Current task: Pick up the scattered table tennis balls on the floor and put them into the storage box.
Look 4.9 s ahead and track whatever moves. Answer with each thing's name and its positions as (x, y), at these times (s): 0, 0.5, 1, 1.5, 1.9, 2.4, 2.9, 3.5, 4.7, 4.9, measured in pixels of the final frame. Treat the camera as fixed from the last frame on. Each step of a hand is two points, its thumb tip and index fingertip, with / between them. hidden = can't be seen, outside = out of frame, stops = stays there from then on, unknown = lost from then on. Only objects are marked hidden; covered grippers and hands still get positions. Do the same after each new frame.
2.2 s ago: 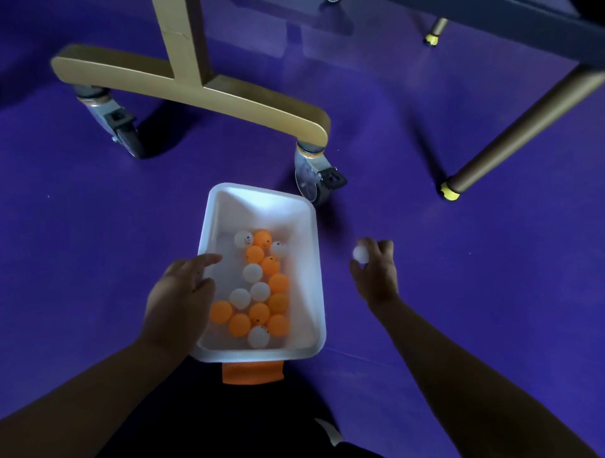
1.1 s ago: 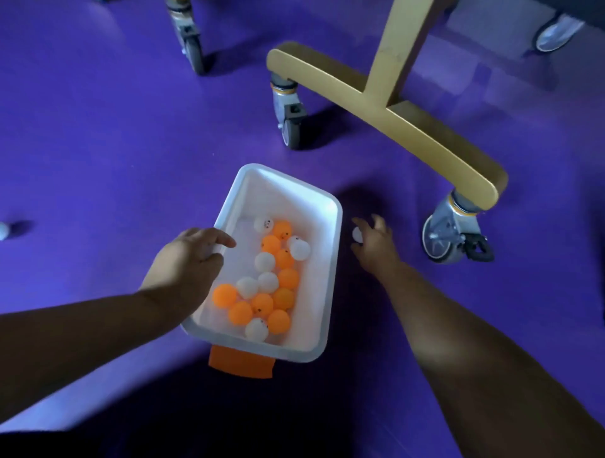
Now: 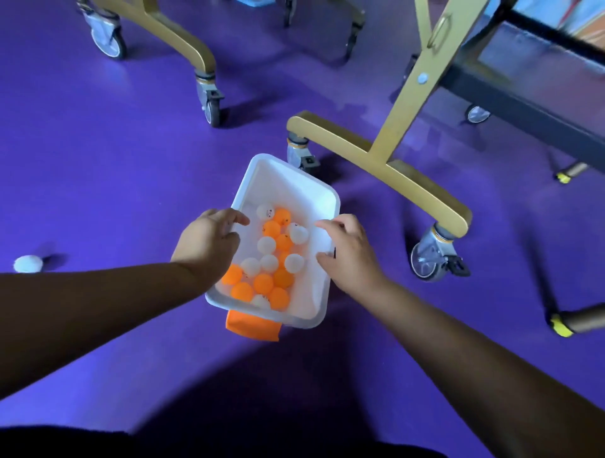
white storage box with orange latches: (276, 243) (179, 252) (161, 269) (160, 248) (159, 227) outside hidden hidden hidden hidden
white table tennis ball: (299, 234) (194, 235) (171, 246) (171, 226) (176, 206) (46, 15) hidden hidden hidden hidden
white table tennis ball: (294, 263) (201, 264) (157, 270) (159, 248) (165, 223) (7, 64) hidden hidden hidden hidden
white table tennis ball: (28, 264) (28, 264) (17, 262) (52, 223) hidden hidden hidden hidden hidden hidden
left hand: (227, 233)/(245, 219) (114, 257)/(127, 234) (32, 269)/(41, 241) (33, 209)/(35, 202) (89, 180)/(96, 169) outside unknown
right hand: (323, 254)/(317, 224) (234, 256)/(219, 245) (204, 270)/(190, 260) (202, 249)/(190, 239) (203, 228)/(195, 218) (119, 107)/(100, 92) unknown

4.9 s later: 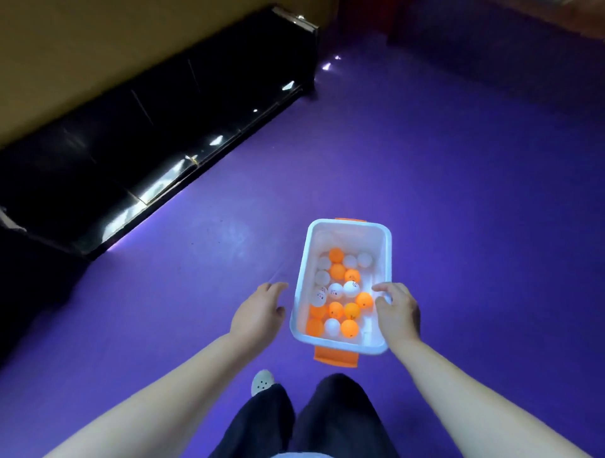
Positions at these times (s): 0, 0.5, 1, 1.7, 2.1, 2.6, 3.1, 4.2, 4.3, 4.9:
white storage box with orange latches: (343, 287) (326, 239) (312, 235) (308, 269) (305, 259) (344, 221) (419, 196) outside outside outside
white table tennis ball: (364, 260) (346, 220) (326, 224) (318, 260) (321, 248) (368, 208) (450, 182) hidden hidden hidden
white table tennis ball: (351, 289) (332, 239) (313, 235) (307, 269) (308, 258) hidden hidden hidden hidden hidden
orange table tennis ball: hidden hidden hidden hidden (276, 243) (342, 228) (412, 201) outside outside outside
left hand: (277, 303)/(284, 283) (274, 241)/(282, 235) (263, 255)/(269, 256) (261, 287)/(264, 287) (277, 241)/(278, 238) (315, 209)/(324, 202) (385, 185)/(392, 174) (591, 156)/(591, 151) outside outside
right hand: (384, 302)/(372, 292) (351, 254)/(344, 246) (323, 249)/(319, 242) (316, 281)/(314, 276) (315, 272)/(314, 266) (359, 242)/(356, 234) (444, 221)/(440, 208) outside outside outside

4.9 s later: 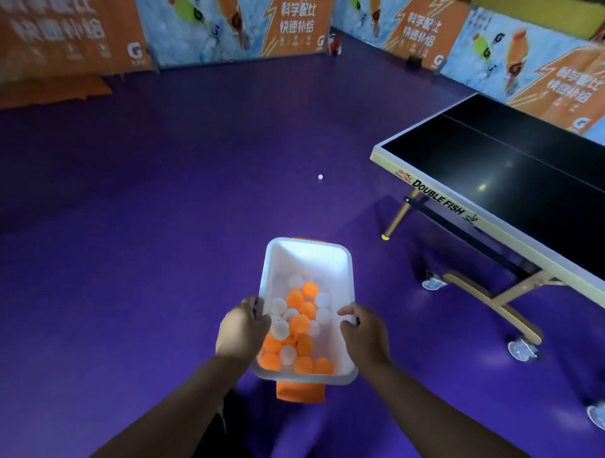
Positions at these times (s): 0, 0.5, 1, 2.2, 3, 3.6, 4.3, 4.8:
white storage box with orange latches: (306, 312) (261, 179) (273, 132) (309, 74) (341, 59) (346, 82) (334, 141) (335, 141)
orange table tennis ball: (300, 324) (254, 185) (268, 136) (308, 74) (339, 58) (345, 82) (334, 140) hidden
white table tennis ball: (320, 177) (320, 177) (320, 177) (320, 177) (320, 177) (320, 177) (320, 177) (337, 158)
left hand: (262, 314)/(261, 310) (230, 172)/(230, 171) (251, 128)/(250, 126) (297, 72)/(296, 71) (332, 55)/(332, 55) (341, 77)/(342, 79) (333, 136)/(333, 136) (336, 137)/(334, 137)
right hand: (346, 325)/(338, 315) (289, 191)/(284, 183) (293, 142)/(291, 133) (329, 87)/(331, 86) (353, 71)/(353, 71) (345, 95)/(345, 96) (321, 165)/(324, 168) (335, 151)/(337, 149)

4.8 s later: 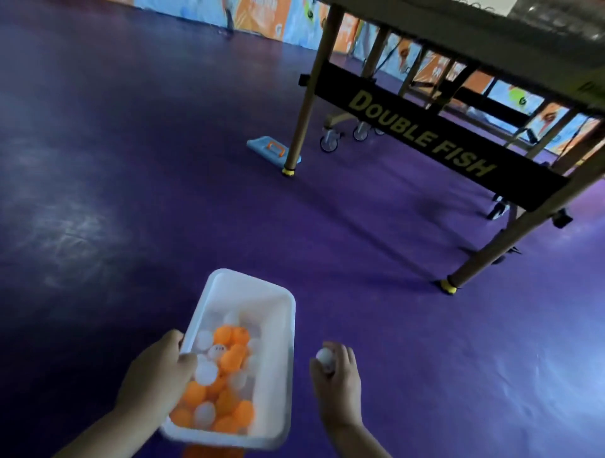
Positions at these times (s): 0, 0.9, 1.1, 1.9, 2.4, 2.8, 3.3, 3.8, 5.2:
white storage box with orange latches: (236, 360) (165, 281) (123, 281) (82, 251) outside hidden hidden hidden outside
left hand: (189, 350)/(186, 358) (144, 262)/(137, 265) (118, 258)/(108, 258) (94, 252)/(89, 256) outside unknown
right hand: (311, 366)/(316, 351) (234, 287)/(227, 274) (217, 278)/(214, 267) (188, 249)/(182, 246) outside unknown

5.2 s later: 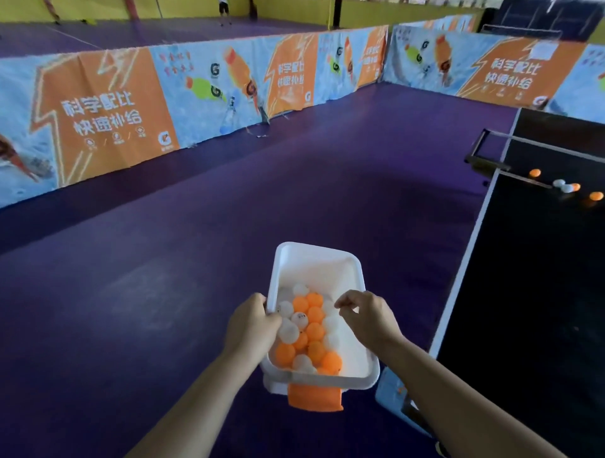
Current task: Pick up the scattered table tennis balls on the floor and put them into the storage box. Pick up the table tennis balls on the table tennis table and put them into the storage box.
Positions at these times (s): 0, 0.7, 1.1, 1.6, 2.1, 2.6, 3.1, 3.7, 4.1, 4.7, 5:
white storage box with orange latches: (317, 317) (361, 189) (403, 167) (450, 153) (525, 158) (602, 195) outside stops
white table tennis ball: (559, 183) (559, 183) (559, 183) (559, 183) (559, 183) (559, 183) (559, 183) (559, 183) (559, 183) (554, 183) (588, 171)
white table tennis ball: (567, 188) (567, 188) (567, 188) (567, 188) (567, 188) (567, 188) (567, 188) (567, 188) (567, 188) (562, 188) (603, 167)
left hand: (273, 311)/(270, 316) (340, 176)/(337, 175) (386, 155)/(385, 151) (439, 136)/(437, 137) (514, 141)/(513, 140) (594, 168)/(592, 169) outside (548, 171)/(553, 170) (545, 177)/(545, 176) (555, 185)/(558, 186) (592, 171)/(593, 175)
right hand: (344, 307)/(334, 307) (380, 192)/(374, 193) (418, 173)/(413, 173) (464, 152)/(459, 153) (540, 156)/(535, 155) (602, 184)/(602, 184) outside (595, 173)/(597, 169) (573, 179)/(577, 178) (560, 187)/(567, 187) (597, 165)/outside

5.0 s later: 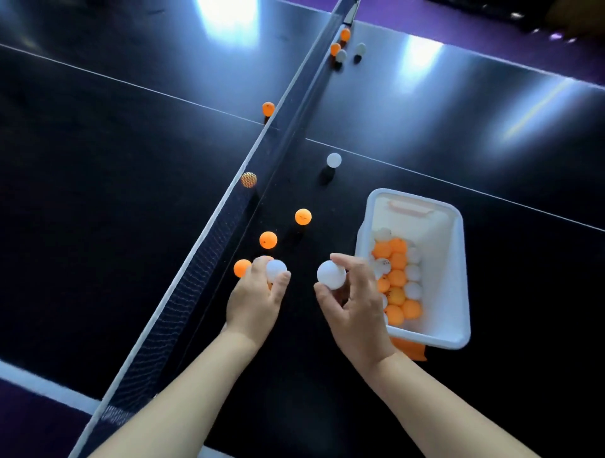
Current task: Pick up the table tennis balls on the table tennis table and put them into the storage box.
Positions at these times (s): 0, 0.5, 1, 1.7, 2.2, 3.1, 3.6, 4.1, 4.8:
white table tennis ball: (275, 271) (415, 281) hidden hidden hidden hidden hidden hidden hidden
white table tennis ball: (331, 274) (464, 288) hidden hidden hidden hidden hidden hidden hidden
white table tennis ball: (334, 161) (334, 161) (334, 161) (334, 161) (334, 161) (334, 161) (342, 161) (331, 183) (315, 196)
left hand: (286, 268)/(274, 255) (430, 290)/(412, 254) (277, 265)/(256, 236) (257, 253)/(254, 250) (274, 238)/(266, 214) (405, 213)/(388, 205) (311, 156)/(308, 142) (298, 156)/(299, 146) (252, 165)/(263, 160)
right hand: (320, 283)/(333, 258) (456, 294)/(472, 266) (420, 262)/(418, 242) (308, 215)/(302, 200) (303, 223)/(295, 206) (443, 232)/(455, 213) (346, 146)/(341, 138) (331, 174)/(326, 170) (292, 177)/(297, 172)

